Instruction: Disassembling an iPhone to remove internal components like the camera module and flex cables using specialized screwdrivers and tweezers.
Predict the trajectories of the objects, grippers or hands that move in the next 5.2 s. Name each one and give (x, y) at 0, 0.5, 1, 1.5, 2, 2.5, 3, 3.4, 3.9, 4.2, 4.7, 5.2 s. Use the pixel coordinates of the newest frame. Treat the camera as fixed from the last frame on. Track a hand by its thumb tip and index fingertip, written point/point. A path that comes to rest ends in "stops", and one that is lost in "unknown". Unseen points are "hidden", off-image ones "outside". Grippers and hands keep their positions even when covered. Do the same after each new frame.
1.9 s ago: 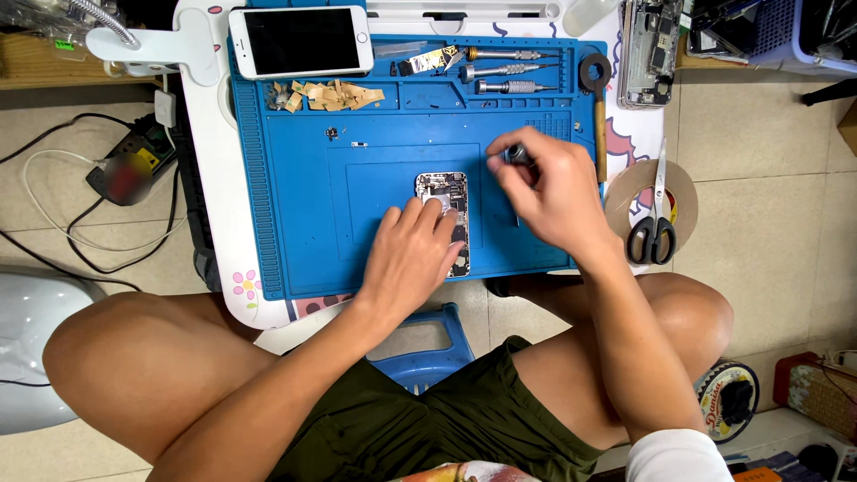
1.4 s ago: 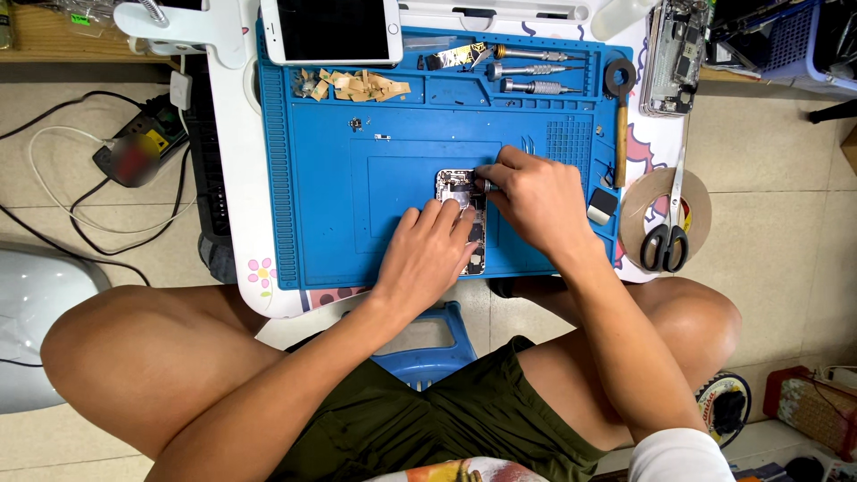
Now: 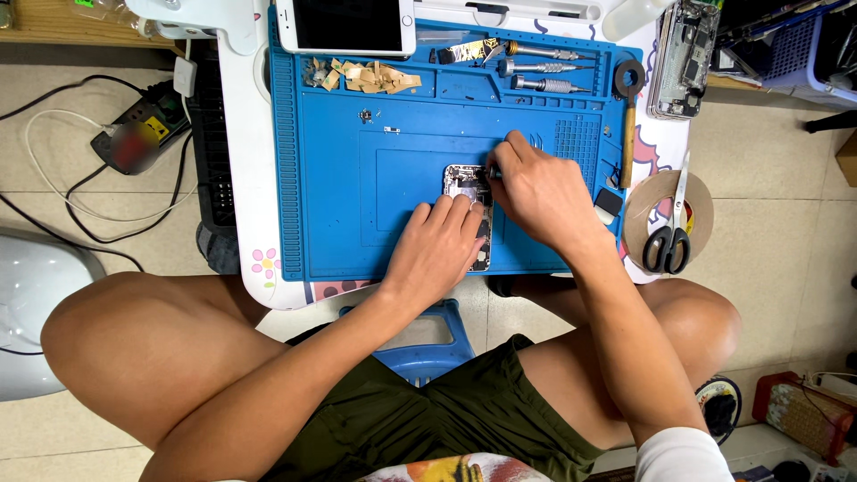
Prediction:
blue precision screwdriver: (493, 173) (495, 173) (498, 176) (493, 183) (496, 177) (499, 174) (512, 166) (535, 155) (537, 153) (617, 159) (649, 140) (627, 142)
left hand: (478, 239)/(473, 208) (478, 240)/(474, 208) (477, 241)/(474, 208) (478, 239)/(471, 210) (478, 240)/(474, 207) (479, 239)/(474, 207) (479, 241)/(475, 208) (478, 240)/(475, 208) (477, 239)/(474, 207) (492, 230)/(490, 180) stops
right hand: (494, 177)/(504, 167) (494, 184)/(496, 167) (500, 183)/(498, 172) (497, 189)/(497, 178) (496, 185)/(494, 175) (493, 181)/(496, 175) (502, 174)/(499, 167) (528, 161)/(518, 156) (525, 157)/(522, 150) (625, 144)/(617, 148) (645, 146)/(654, 142) (615, 146)/(627, 148)

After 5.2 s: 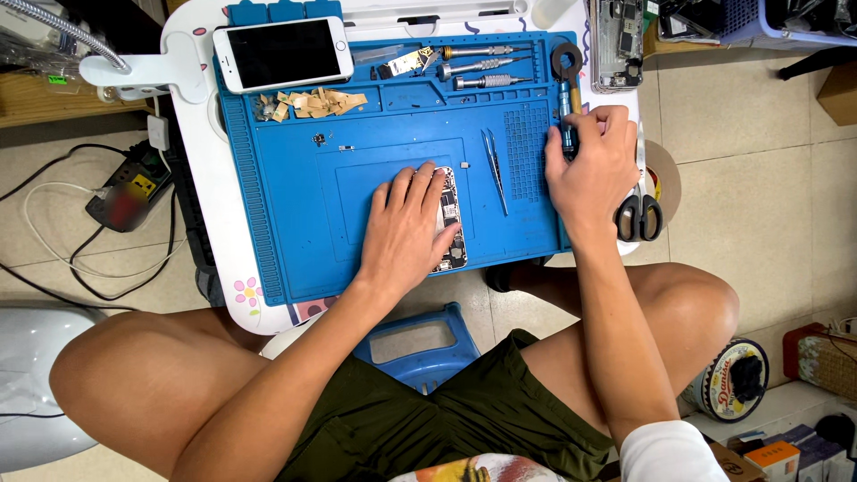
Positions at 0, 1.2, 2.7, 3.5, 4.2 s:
curved metal tweezers: (495, 171) (478, 177) (473, 183) (475, 183) (466, 176)
right hand: (558, 127)/(569, 126) (470, 183)/(476, 183) (465, 185)/(470, 188) (464, 184)/(466, 174) (470, 178)/(470, 178)

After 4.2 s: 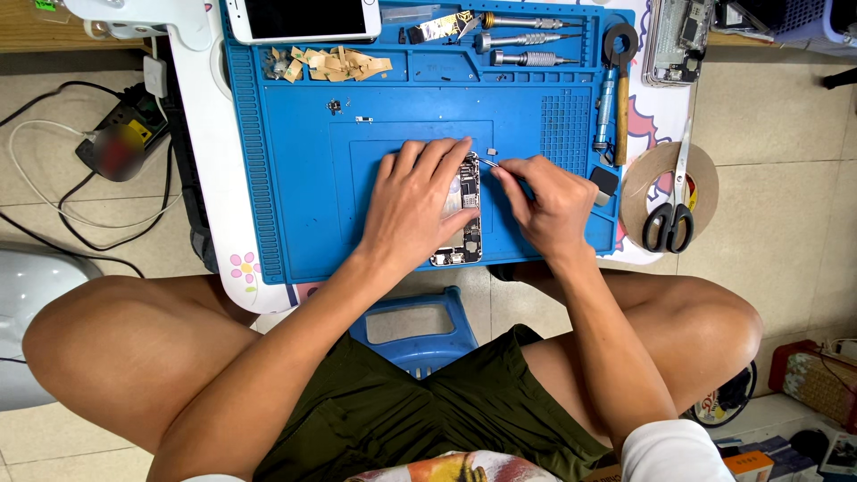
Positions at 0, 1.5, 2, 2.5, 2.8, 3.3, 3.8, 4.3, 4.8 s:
curved metal tweezers: (498, 169) (516, 173) (525, 152) (509, 134) stops
small black camera module: (471, 159) (472, 164) (483, 137) (479, 113) stops
left hand: (470, 217)/(467, 146) (470, 169)/(470, 159) (454, 165)/(453, 143) (478, 225)/(484, 208) stops
right hand: (496, 166)/(495, 166) (500, 170)/(498, 177) (515, 147)/(511, 152) (506, 128)/(509, 131) (507, 127)/(510, 130) (504, 125)/(508, 128) (498, 129)/(504, 131) (495, 126)/(503, 127) (497, 122)/(504, 121)

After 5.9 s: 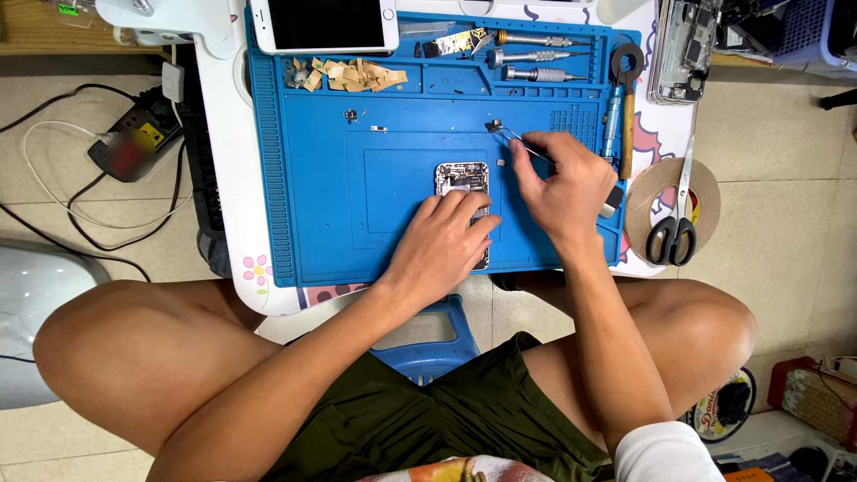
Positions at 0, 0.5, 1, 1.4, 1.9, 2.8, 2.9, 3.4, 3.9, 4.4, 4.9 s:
curved metal tweezers: (528, 146) (523, 150) (525, 148) (525, 149) (525, 149) (537, 153) (535, 162) (531, 169) (533, 170) (534, 166) (538, 106)
small silver metal bracket: (501, 162) (501, 162) (501, 162) (501, 162) (501, 162) (501, 162) (501, 162) (501, 163) (502, 165) (499, 164) (503, 116)
right hand: (519, 135)/(524, 134) (513, 138)/(518, 137) (515, 136)/(521, 137) (514, 137)/(518, 136) (516, 137)/(520, 137) (526, 143)/(531, 141) (523, 159)/(530, 156) (519, 171)/(526, 161) (521, 168)/(524, 165) (523, 167)/(525, 166) (525, 108)/(534, 104)

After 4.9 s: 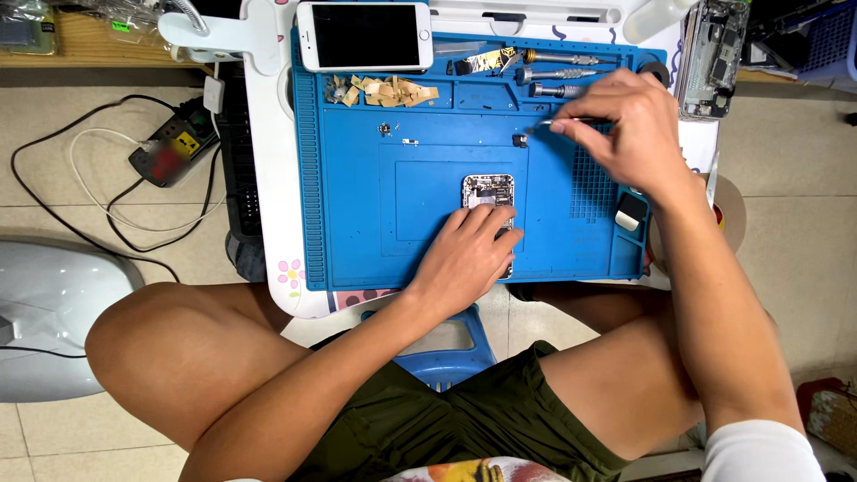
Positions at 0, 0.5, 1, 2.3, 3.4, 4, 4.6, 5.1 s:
curved metal tweezers: (562, 122) (552, 119) (551, 118) (561, 100) (598, 149) (594, 145) (588, 148) (587, 149)
right hand: (550, 123)/(558, 119) (543, 122)/(548, 109) (538, 124)/(542, 113) (572, 106)/(559, 95) (583, 148)/(582, 141) (574, 140)/(571, 135) (566, 143)/(564, 141) (564, 144)/(563, 141)

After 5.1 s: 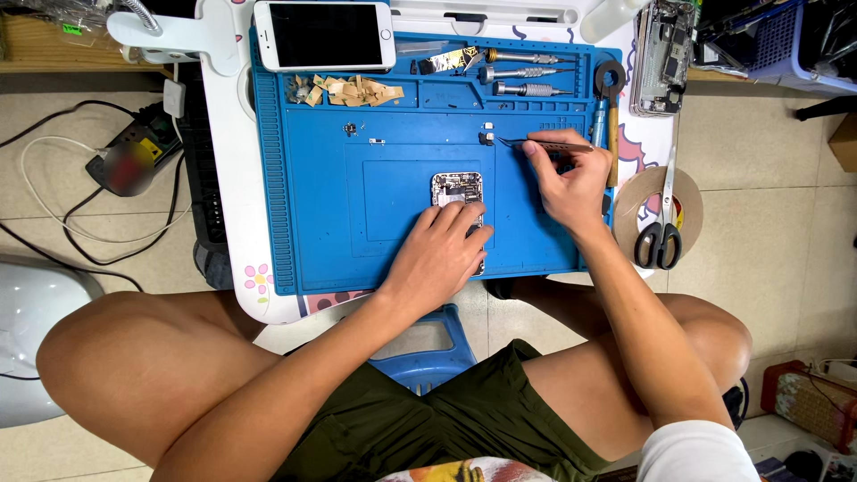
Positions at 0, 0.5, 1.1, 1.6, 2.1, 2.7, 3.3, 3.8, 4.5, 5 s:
curved metal tweezers: (552, 145) (550, 137) (549, 136) (534, 136) (528, 135) (526, 135) (526, 135) stops
right hand: (530, 141)/(529, 138) (528, 131)/(526, 130) (527, 130)/(524, 126) (517, 130)/(514, 126) (511, 131)/(508, 131) (509, 130)/(507, 128) (509, 127)/(506, 127) (508, 129)/(505, 129) (505, 122)/(502, 124) (503, 124)/(502, 124)

